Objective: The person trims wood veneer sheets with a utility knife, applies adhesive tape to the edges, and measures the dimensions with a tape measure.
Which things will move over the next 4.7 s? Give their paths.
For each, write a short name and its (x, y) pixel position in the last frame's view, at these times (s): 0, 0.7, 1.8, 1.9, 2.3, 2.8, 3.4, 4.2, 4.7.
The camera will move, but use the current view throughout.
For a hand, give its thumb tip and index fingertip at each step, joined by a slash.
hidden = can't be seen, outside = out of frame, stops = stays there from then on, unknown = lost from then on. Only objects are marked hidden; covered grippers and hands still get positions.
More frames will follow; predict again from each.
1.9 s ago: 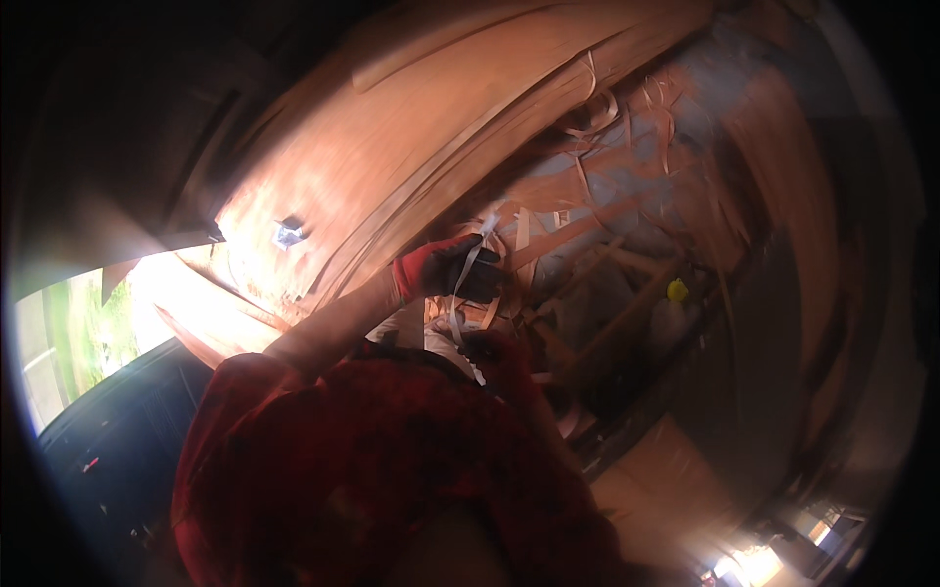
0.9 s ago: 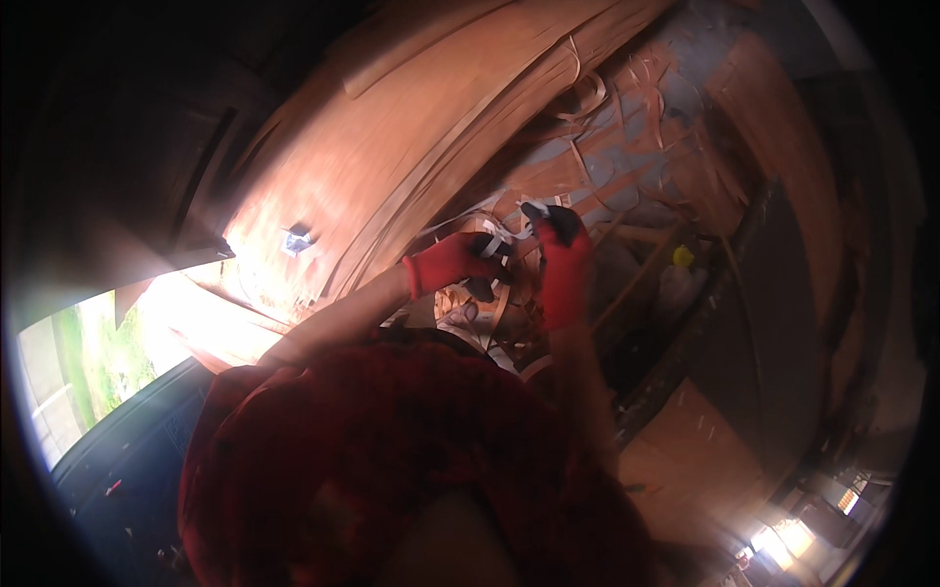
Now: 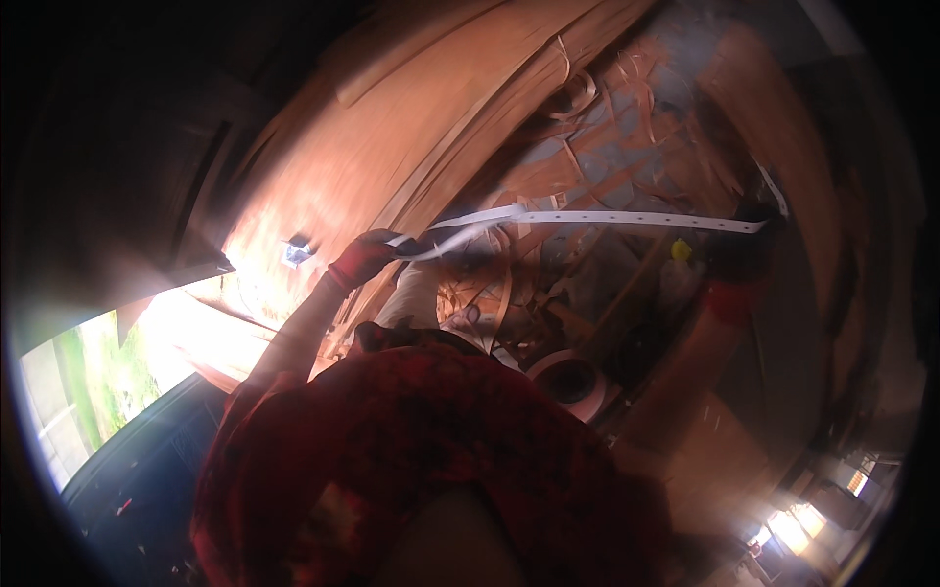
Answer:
white paper tape strip: (580, 217) (503, 195) (409, 141) (387, 144) (275, 93) (373, 127) (438, 139) (450, 134) (491, 120)
left hand: (392, 247)/(406, 241) (294, 140)/(288, 111) (247, 105)/(238, 59) (253, 96)/(246, 34) (265, 81)/outside (261, 102)/(263, 69) (326, 163)/(335, 143) (318, 163)/(324, 148) (280, 147)/(287, 135)
right hand: (738, 213)/(742, 207) (713, 248)/(707, 241) (766, 263)/(786, 254) (746, 229)/(768, 213) (360, 201)/(355, 117) (526, 187)/(507, 182) (670, 189)/(659, 189) (727, 174)/(722, 159) (766, 191)/(766, 174)

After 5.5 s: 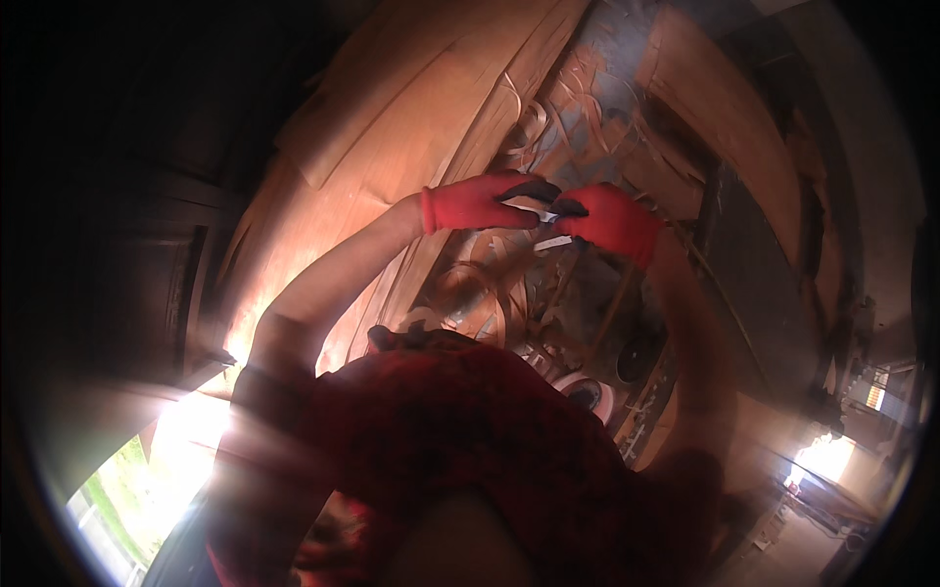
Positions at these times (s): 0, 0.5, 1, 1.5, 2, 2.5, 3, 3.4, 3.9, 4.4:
white paper tape strip: (549, 220) (488, 206) (259, 235) (317, 199) (348, 192) (424, 213) hidden hidden hidden hidden
left hand: (514, 216)/(539, 200) (437, 215)/(446, 213) (190, 221)/(170, 221) (303, 176)/(276, 175) (370, 140)/(365, 140) (504, 245)/(520, 222) (621, 375)/(640, 360) (626, 368)/(625, 364) (621, 342)/(617, 334) (620, 323)/(618, 317)
right hand: (559, 229)/(559, 221) (571, 200)/(561, 196) (599, 238)/(596, 224) (563, 261)/(549, 250) (595, 276)/(557, 267) (597, 321)/(562, 302) (623, 376)/(607, 367) (604, 407)/(600, 398) (593, 373)/(607, 373) (586, 357)/(597, 350)

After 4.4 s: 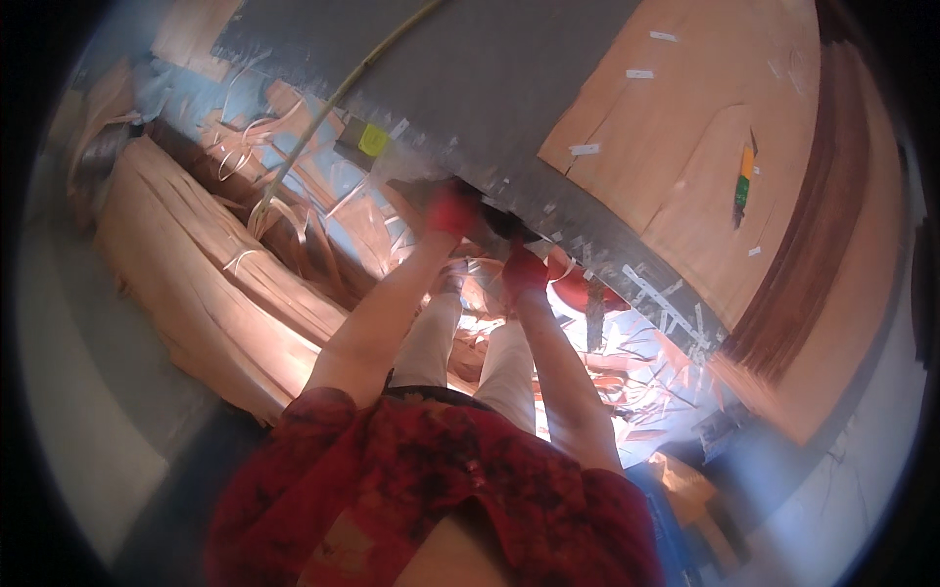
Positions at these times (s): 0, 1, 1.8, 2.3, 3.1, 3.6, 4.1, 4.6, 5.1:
white paper tape strip: hidden (313, 240) (531, 194) (624, 217) (554, 187) (545, 185) (545, 189) (569, 122) (643, 245)
left hand: (475, 196)/(469, 189) (153, 246)/(157, 246) (637, 181)/(638, 177) (619, 234)/(634, 214) (611, 209)/(602, 211) (616, 206)/(606, 210) (606, 203)/(597, 206) (651, 177)/(643, 177) (694, 267)/(684, 262)
right hand: (514, 257)/(514, 228) (484, 278)/(492, 257) (582, 214)/(586, 198) (620, 223)/(636, 208) (637, 243)/(673, 231) (619, 242)/(627, 214) (623, 243)/(641, 212) (615, 229)/(622, 206) (634, 288)/(650, 264)

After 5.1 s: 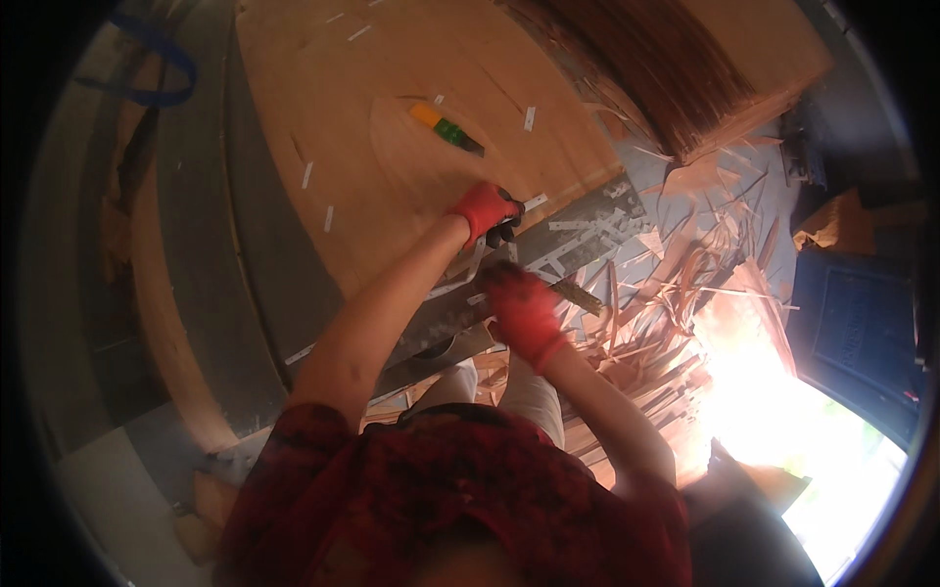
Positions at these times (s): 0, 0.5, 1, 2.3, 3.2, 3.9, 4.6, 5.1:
white paper tape strip: (476, 261) (446, 258) (370, 198) (351, 213) (325, 220) (369, 199) (363, 214) (335, 178)
left hand: (523, 208)/(517, 215) (488, 214)/(486, 219) (406, 101)/(411, 109) (381, 133)/(377, 138) (297, 171)/(303, 176) (376, 120)/(380, 129) (354, 146)/(359, 156) (355, 108)/(358, 116)
right hand: (500, 296)/(482, 274) (529, 240)/(530, 205) (505, 141)/(491, 113) (447, 109)/(427, 100) (391, 90)/(373, 77) (429, 113)/(409, 94) (400, 129)/(382, 127) (407, 126)/(380, 120)

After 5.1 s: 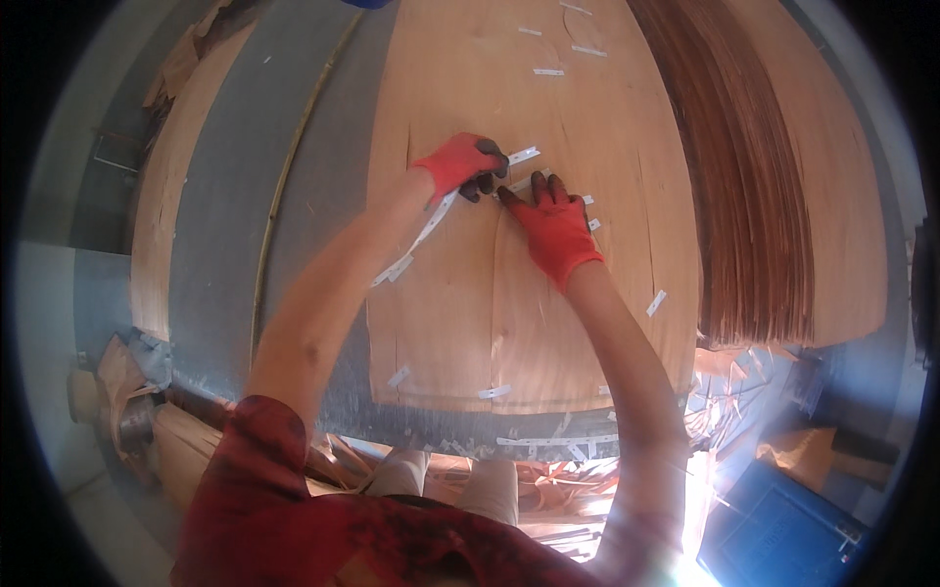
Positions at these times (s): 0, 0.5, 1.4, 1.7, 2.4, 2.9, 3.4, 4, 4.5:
white paper tape strip: (432, 223) (425, 224) (362, 321) (365, 308) (389, 333) (392, 310) (369, 490) (405, 454) (395, 443)
yellow and green utility knife: (584, 266) (584, 266) (584, 266) (584, 266) (584, 266) (584, 266) (584, 266) (584, 266) (586, 229)
left hand: (503, 162)/(499, 172) (487, 169)/(484, 180) (478, 287)/(478, 294) (481, 297)/(481, 304) (480, 358)/(480, 362) (377, 315)/(377, 312) (375, 480)/(386, 478) (412, 427)/(414, 415) (305, 456)/(302, 445)
right hand: (538, 217)/(514, 188) (524, 191)/(506, 164) (510, 322)/(536, 281) (507, 323)/(493, 287) (517, 375)/(516, 344) (495, 369)/(490, 338) (479, 429)/(478, 402) (430, 455)/(412, 432) (605, 283)/(612, 261)

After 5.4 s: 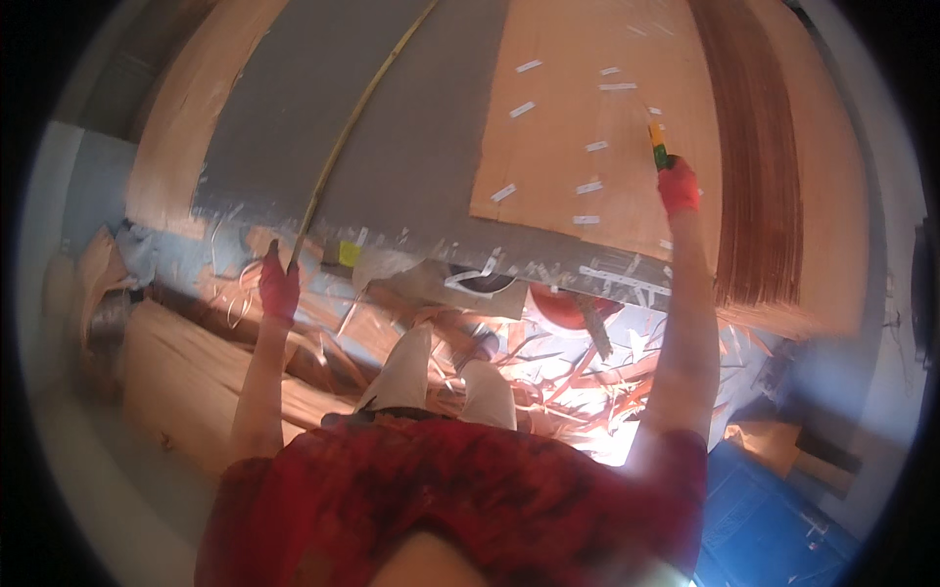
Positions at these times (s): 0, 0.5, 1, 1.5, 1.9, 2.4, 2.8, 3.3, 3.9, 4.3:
yellow and green utility knife: (660, 150) (422, 299) (423, 279) (479, 323) hidden hidden hidden hidden hidden hidden
long thin bamboo stick: (357, 110) (356, 119) (420, 100) (449, 55) (450, 66) (476, 73) (545, 97) (663, 120) (632, 60) (622, 71)
taped light wood veneer sheet: (602, 95) (602, 95) (602, 95) (602, 95) (602, 95) (602, 95) (602, 95) (603, 74) (599, 46) (587, 51)
left hand: (291, 265)/(273, 244) (297, 262)/(277, 240) (361, 307)/(349, 286) (443, 245)/(438, 227) (397, 285)/(386, 274) (413, 253)/(420, 248) (450, 200)/(440, 190) (492, 196)/(471, 189) (477, 165)/(476, 162) (484, 174)/(480, 154)
right hand: (657, 163)/(655, 159) (426, 313)/(422, 304) (438, 295)/(433, 279) (453, 338)/(468, 310) (417, 369)/(426, 340) (416, 305)/(413, 305) (487, 325)/(489, 326) (594, 342)/(593, 341) (592, 340)/(590, 347) (576, 340)/(586, 326)

